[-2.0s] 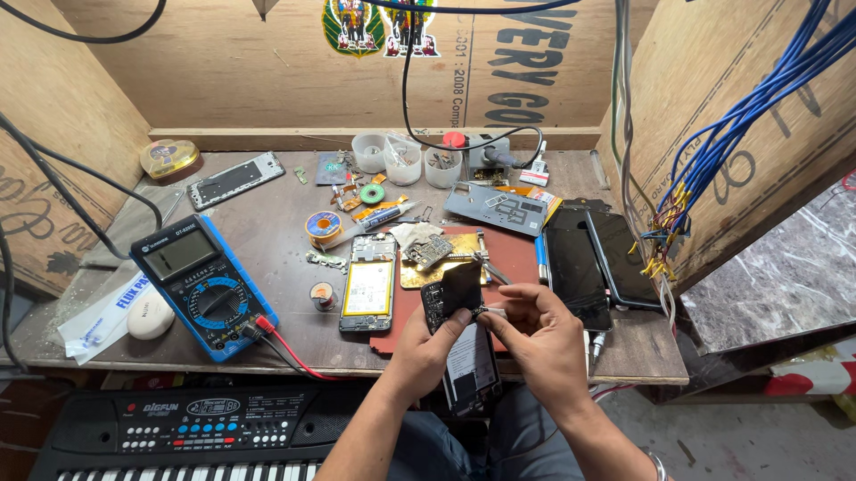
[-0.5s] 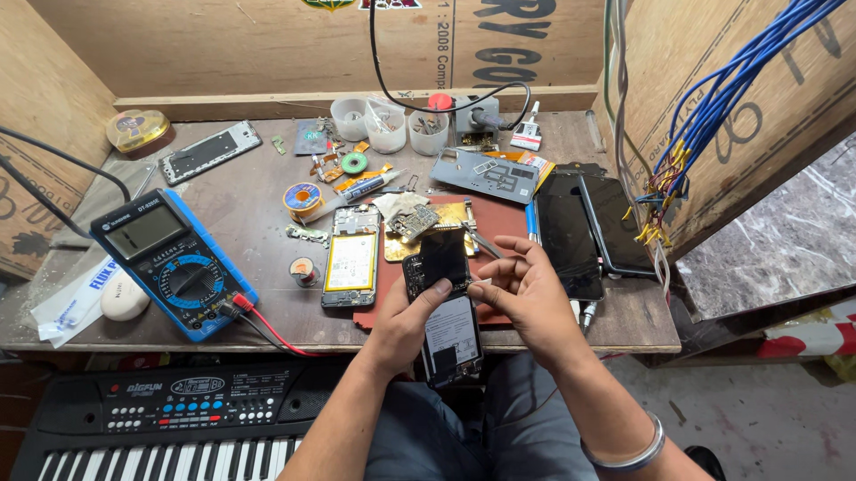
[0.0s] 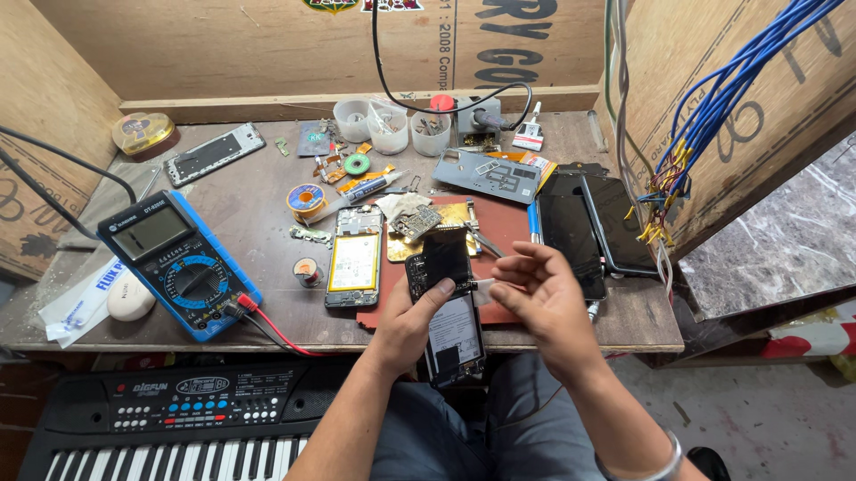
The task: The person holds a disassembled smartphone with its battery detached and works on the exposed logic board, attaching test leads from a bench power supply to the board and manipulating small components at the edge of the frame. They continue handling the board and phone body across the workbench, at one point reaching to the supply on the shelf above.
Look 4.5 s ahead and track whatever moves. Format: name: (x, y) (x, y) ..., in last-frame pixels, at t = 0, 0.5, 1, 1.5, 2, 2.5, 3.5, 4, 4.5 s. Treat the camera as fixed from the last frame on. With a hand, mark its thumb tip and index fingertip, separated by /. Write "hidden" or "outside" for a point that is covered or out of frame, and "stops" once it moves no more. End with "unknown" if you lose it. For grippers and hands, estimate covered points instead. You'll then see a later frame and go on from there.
disassembled black smartphone with white-labelled battery: (449, 310) (447, 311) (458, 312) (460, 312) (464, 314) (465, 316) (465, 316) (514, 310) (600, 302)
blue power test lead with black connector: hidden hidden hidden hidden hidden (737, 102) (775, 99) (794, 97) (791, 106)
blue power test lead with yellow tip: hidden hidden (717, 120) (760, 112) (762, 116) hidden hidden hidden hidden
left hand: (448, 283)/(462, 275) (444, 285)/(457, 278) (450, 284)/(464, 278) (454, 284)/(467, 278) (456, 285)/(469, 279) (458, 287)/(470, 281) (458, 288)/(469, 282) (509, 277)/(523, 268) (607, 258)/(626, 246)
right hand: (499, 290)/(515, 247) (654, 304)/(646, 302) (692, 249)/(698, 226) (704, 239)/(716, 226) (778, 237)/(820, 227) (682, 232)/(698, 207) (794, 243)/(788, 225) (792, 281)/(758, 282) (788, 284)/(772, 263)

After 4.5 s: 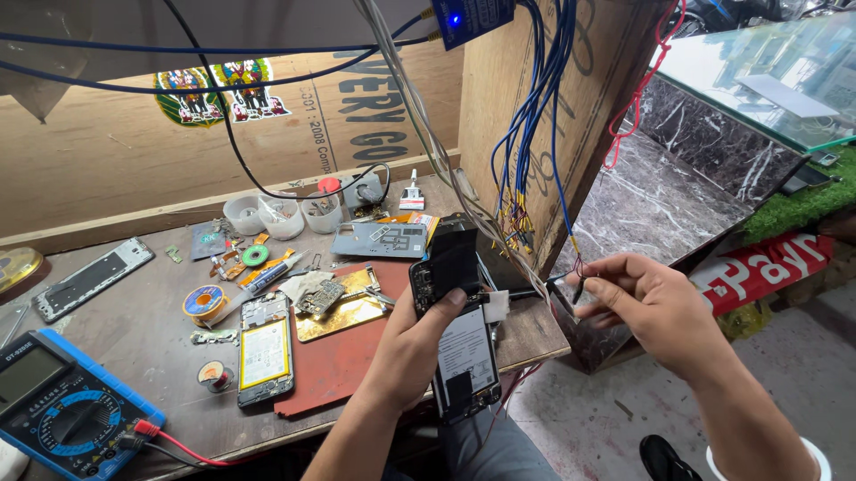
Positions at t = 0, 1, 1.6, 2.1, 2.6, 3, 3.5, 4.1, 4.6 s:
disassembled black smartphone with white-labelled battery: (461, 330) (468, 341) (469, 346) (476, 349) (477, 352) (475, 354) (471, 348) stops
blue power test lead with black connector: (555, 158) (547, 165) (535, 173) (530, 172) stops
left hand: (456, 292)/(472, 279) (469, 305)/(478, 283) (472, 308)/(480, 278) (478, 309)/(485, 280) (481, 313)/(486, 281) (476, 315)/(483, 286) stops
right hand: (590, 283)/(580, 269) (577, 278)/(578, 276) (540, 297)/(528, 287) (528, 289)/(513, 276) (518, 287)/(511, 279) (526, 275)/(512, 269) (512, 306)/(505, 300) stops

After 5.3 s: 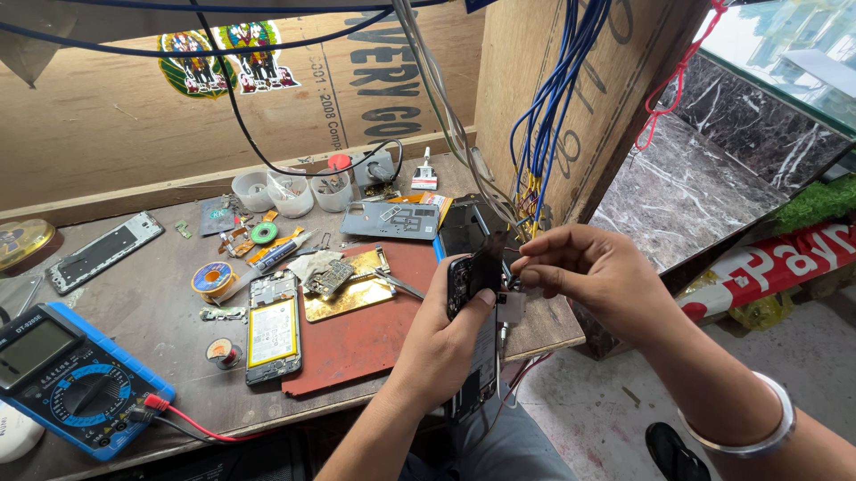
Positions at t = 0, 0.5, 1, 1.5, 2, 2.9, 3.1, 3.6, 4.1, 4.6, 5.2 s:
blue power test lead with black connector: (551, 155) (550, 154) (550, 153) (549, 154) (548, 154) (544, 154) (547, 151) (549, 150) (546, 149) (552, 147) (561, 137)
left hand: (488, 291)/(493, 270) (490, 295)/(491, 268) (491, 296)/(491, 268) (491, 294)/(492, 269) (488, 291)/(492, 263) (486, 289)/(490, 260) (489, 286)/(492, 258) (488, 285)/(491, 255) (489, 285)/(493, 262) (493, 284)/(494, 261) (487, 272)/(488, 242)
right hand: (535, 272)/(524, 254) (520, 270)/(514, 263) (515, 271)/(514, 267) (516, 274)/(513, 267) (513, 277)/(511, 272) (513, 269)/(517, 261) (532, 256)/(535, 253) (544, 283)/(534, 251) (537, 288)/(529, 256) (575, 288)/(548, 263) (519, 274)/(514, 253)

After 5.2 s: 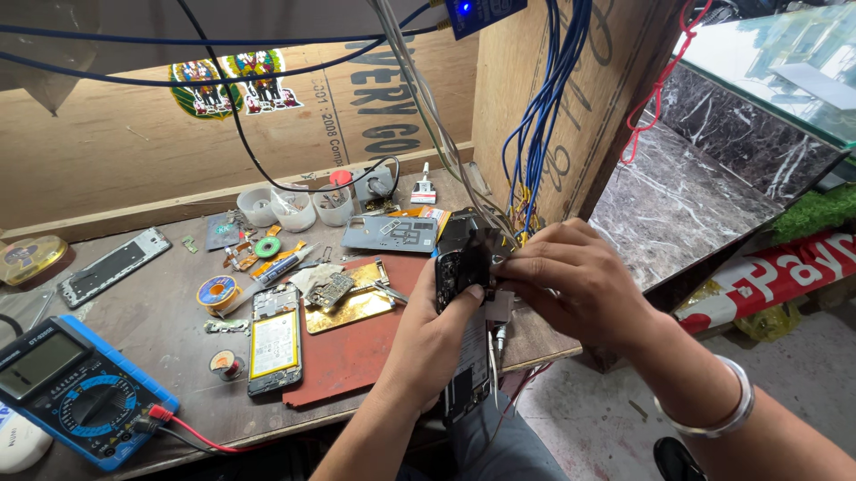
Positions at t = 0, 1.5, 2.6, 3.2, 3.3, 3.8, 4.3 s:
right hand: (506, 288)/(501, 268) (522, 287)/(505, 283) (521, 295)/(503, 287) stops

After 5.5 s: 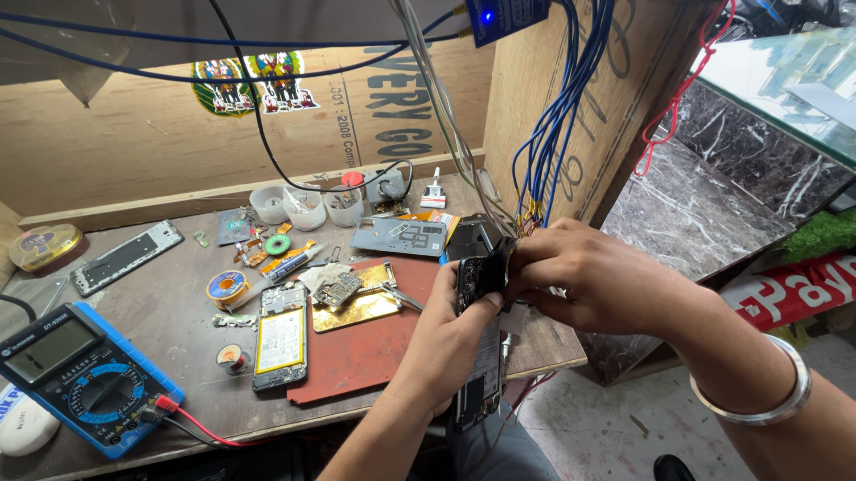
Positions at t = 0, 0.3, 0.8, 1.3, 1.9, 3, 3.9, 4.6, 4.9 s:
disassembled black smartphone with white-labelled battery: (488, 341) (485, 287) (485, 291) (484, 290) (480, 288) (486, 304) hidden (488, 305) (488, 305)
blue power test lead with black connector: (562, 160) (567, 148) (571, 145) (571, 148) (569, 152) stops
left hand: (495, 295)/(493, 269) (497, 299)/(494, 271) (499, 300)/(494, 278) (497, 300)/(494, 277) (495, 301)/(491, 273) (506, 328)/(486, 276) unknown

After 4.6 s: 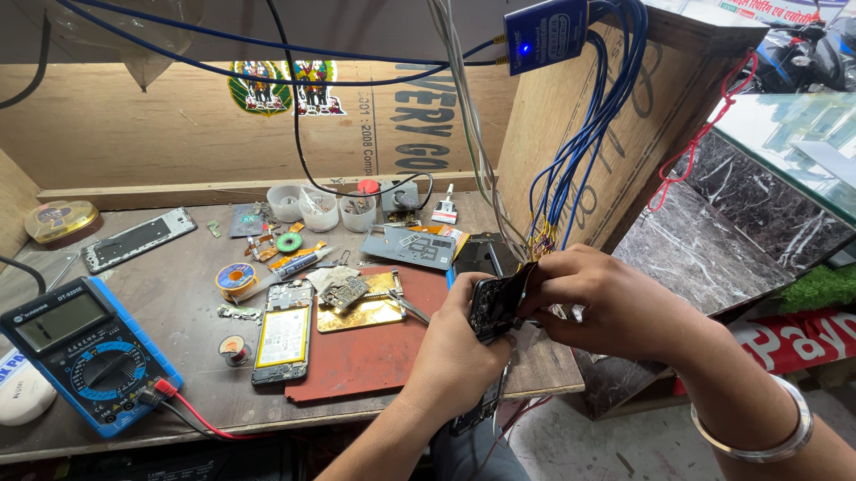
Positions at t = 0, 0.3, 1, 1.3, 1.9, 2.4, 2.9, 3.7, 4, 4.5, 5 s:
blue power test lead with black connector: (586, 179) (586, 179) (585, 175) (588, 171) (589, 159) (587, 161) (585, 163) (591, 163) (591, 163) (593, 160) (588, 166)
left hand: (512, 340)/(496, 286) (513, 340)/(496, 285) (509, 338)/(490, 283) (508, 338)/(488, 284) (507, 330)/(490, 284) (506, 331)/(486, 283) (508, 333)/(488, 283) (509, 338)/(491, 288) (511, 339)/(491, 287) (509, 336)/(490, 286) (508, 322)/(492, 286)

